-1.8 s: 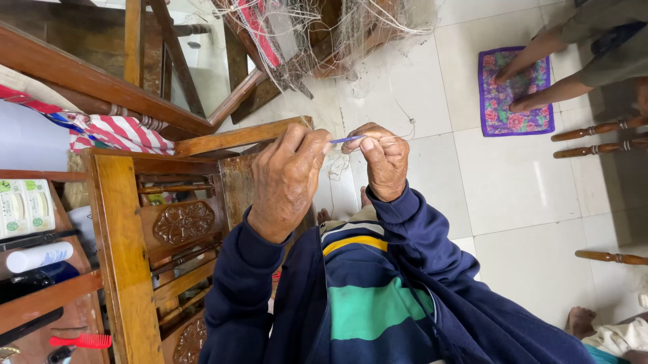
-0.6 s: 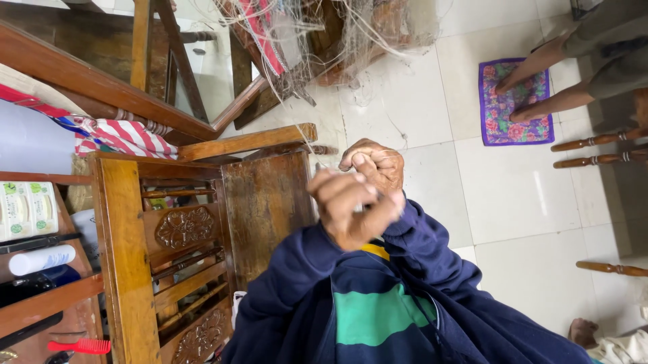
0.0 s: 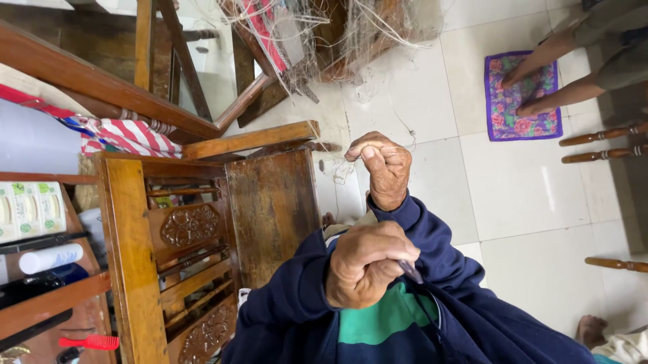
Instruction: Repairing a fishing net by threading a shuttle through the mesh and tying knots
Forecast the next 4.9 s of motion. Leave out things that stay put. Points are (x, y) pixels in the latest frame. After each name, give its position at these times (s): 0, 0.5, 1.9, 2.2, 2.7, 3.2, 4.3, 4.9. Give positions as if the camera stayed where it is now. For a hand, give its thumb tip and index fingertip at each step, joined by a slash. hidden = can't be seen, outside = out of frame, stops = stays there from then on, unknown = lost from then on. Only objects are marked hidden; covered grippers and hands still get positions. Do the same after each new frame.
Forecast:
blue netting shuttle: (409, 270) (510, 294) (606, 299) (601, 235) (594, 204) (416, 224) (235, 165) (233, 163)
fishing net with white cord: (354, 42) (363, 42) (370, 59) (364, 60) (350, 57) (356, 53) (339, 49) (319, 45)
left hand: (396, 268)/(412, 251) (492, 296)/(506, 277) (566, 294)/(590, 270) (565, 243)/(586, 217) (565, 218)/(572, 180) (443, 243)/(436, 216) (245, 163)/(259, 170) (243, 163)/(255, 168)
right hand: (366, 147)/(350, 156) (372, 155)/(352, 161) (364, 179)/(354, 178) (351, 181)/(341, 179) (336, 181)/(326, 184) (351, 166)/(342, 165) (363, 136)/(339, 126) (330, 121)/(309, 114)

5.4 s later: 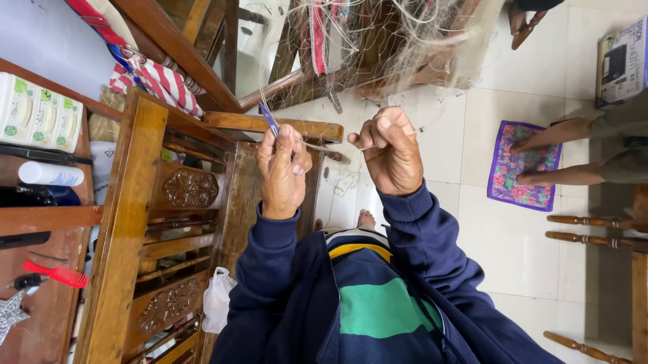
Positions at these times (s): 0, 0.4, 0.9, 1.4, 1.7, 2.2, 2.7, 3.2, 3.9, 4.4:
blue netting shuttle: (273, 127) (276, 116) (289, 106) (296, 101) (304, 99) (291, 117) (364, 167) (361, 150) (367, 146) (375, 147)
fishing net with white cord: (400, 53) (405, 56) (414, 54) (419, 56) (421, 58) (411, 61) (408, 63) (412, 61) stops
left hand: (283, 129)/(295, 136) (286, 116)/(299, 122) (297, 102)/(309, 110) (303, 100)/(314, 107) (311, 95)/(322, 102) (280, 116)/(298, 113) (360, 170)/(362, 162) (353, 154)/(352, 149) (357, 149)/(359, 145) (364, 148)/(368, 146)
right hand: (381, 120)/(378, 119) (395, 134)/(394, 135) (392, 138)/(391, 139) (392, 134)/(392, 136) (396, 138)/(397, 137) (402, 136)/(402, 137) (407, 138)/(408, 138) (406, 138)/(405, 139) (399, 142)/(399, 143) (393, 146)/(391, 146)

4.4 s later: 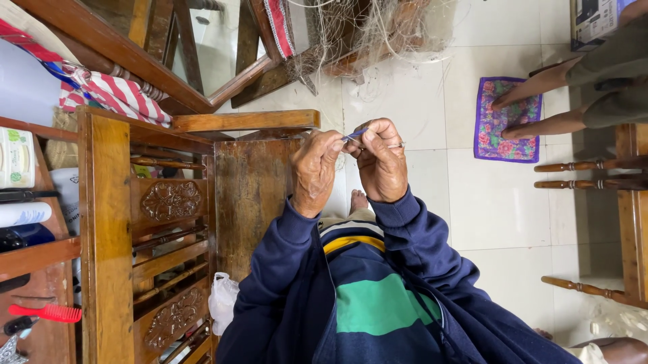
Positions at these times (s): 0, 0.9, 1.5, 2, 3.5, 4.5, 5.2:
blue netting shuttle: (347, 139) (345, 136) (345, 139) (358, 145) (362, 149) (361, 163) (338, 224)
left hand: (336, 141)/(340, 138) (338, 139)/(336, 134) (334, 143)/(333, 140) (351, 152)/(343, 147) (330, 163)/(329, 148) (357, 165)/(359, 161) (326, 209)/(339, 207)

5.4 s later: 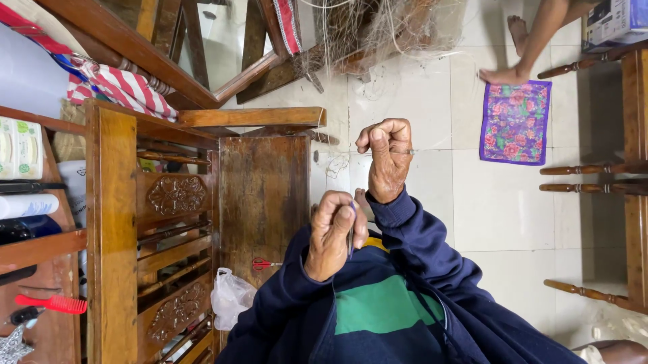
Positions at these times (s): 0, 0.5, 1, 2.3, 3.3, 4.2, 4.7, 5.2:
blue netting shuttle: (351, 224) (363, 176) (363, 148) (370, 144) (412, 235) (383, 204) (360, 184) (347, 156)
fishing net with white cord: (379, 36) (383, 36) (386, 34) (384, 35) (384, 36) (387, 35) (395, 34) (395, 35)
left hand: (347, 210)/(356, 209) (353, 181)/(366, 164) (352, 152)/(361, 135) (366, 151)/(361, 139) (419, 226)/(418, 227) (380, 207)/(393, 205) (354, 172)/(366, 164) (368, 145)/(369, 137)
right hand: (376, 129)/(375, 133) (380, 135)/(379, 138) (378, 139)/(377, 138) (373, 147)/(372, 148) (367, 149)/(368, 152) (392, 141)/(393, 144) (392, 142)/(397, 145) (389, 145)/(398, 151)

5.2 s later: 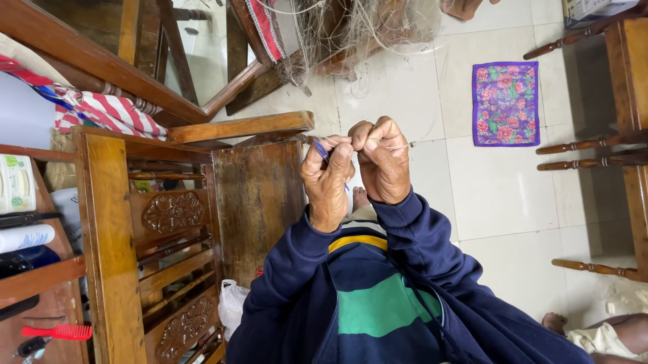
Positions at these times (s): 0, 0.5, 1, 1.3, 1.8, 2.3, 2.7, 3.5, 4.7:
blue netting shuttle: (327, 158) (322, 155) (317, 156) (312, 157) (309, 150) (308, 144) (314, 147) (312, 181) (311, 273)
fishing net with white cord: (358, 34) (360, 37) (358, 39) (355, 39) (355, 41) (355, 43) (358, 41) (361, 39) (375, 49)
left hand: (347, 145)/(347, 137) (338, 143)/(343, 140) (333, 143)/(336, 140) (328, 142)/(331, 140) (326, 138)/(329, 131) (325, 133)/(330, 129) (333, 140)/(334, 135) (318, 174)/(338, 170) (333, 267)/(337, 254)
right hand: (365, 143)/(375, 148) (364, 150)/(372, 150) (360, 152)/(368, 151) (354, 152)/(363, 148) (347, 145)/(356, 121) (356, 139)/(366, 121) (358, 138)/(367, 122) (358, 141)/(369, 127) (370, 151)/(384, 137)

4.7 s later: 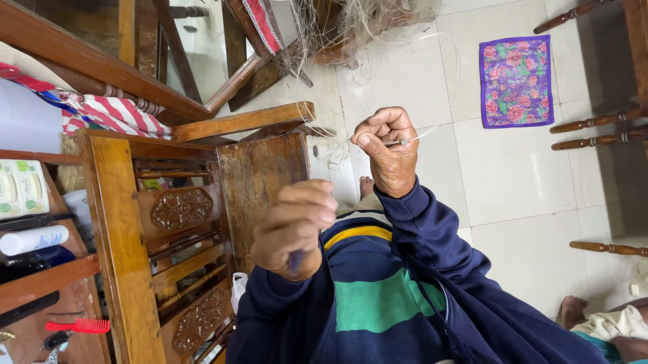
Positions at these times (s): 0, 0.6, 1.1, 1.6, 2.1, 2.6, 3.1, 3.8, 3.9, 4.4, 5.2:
blue netting shuttle: (296, 259) (240, 145) (290, 215) (308, 152) (319, 137) (313, 143) (308, 142) (311, 133) (311, 130) (340, 168) (394, 99)
fishing net with white cord: (358, 28) (361, 21) (362, 25) (349, 22) (346, 22) (354, 20) (348, 20) (351, 20) (353, 18) (357, 21) outside
left hand: (317, 252)/(322, 240) (218, 142)/(222, 128) (296, 216)/(296, 209) (308, 153)/(318, 140) (340, 132)/(345, 129) (326, 133)/(335, 134) (318, 130)/(328, 134) (327, 126)/(333, 126) (322, 131)/(329, 122) (337, 176)/(341, 160) (445, 121)/(429, 132)
right hand: (360, 135)/(374, 120) (365, 135)/(375, 112) (365, 135)/(379, 114) (364, 135)/(375, 118) (358, 135)/(368, 119) (362, 129)/(369, 113) (358, 132)/(365, 117) (359, 136)/(370, 122) (362, 137)/(373, 123) (368, 139)/(382, 125) (404, 148)/(427, 151)

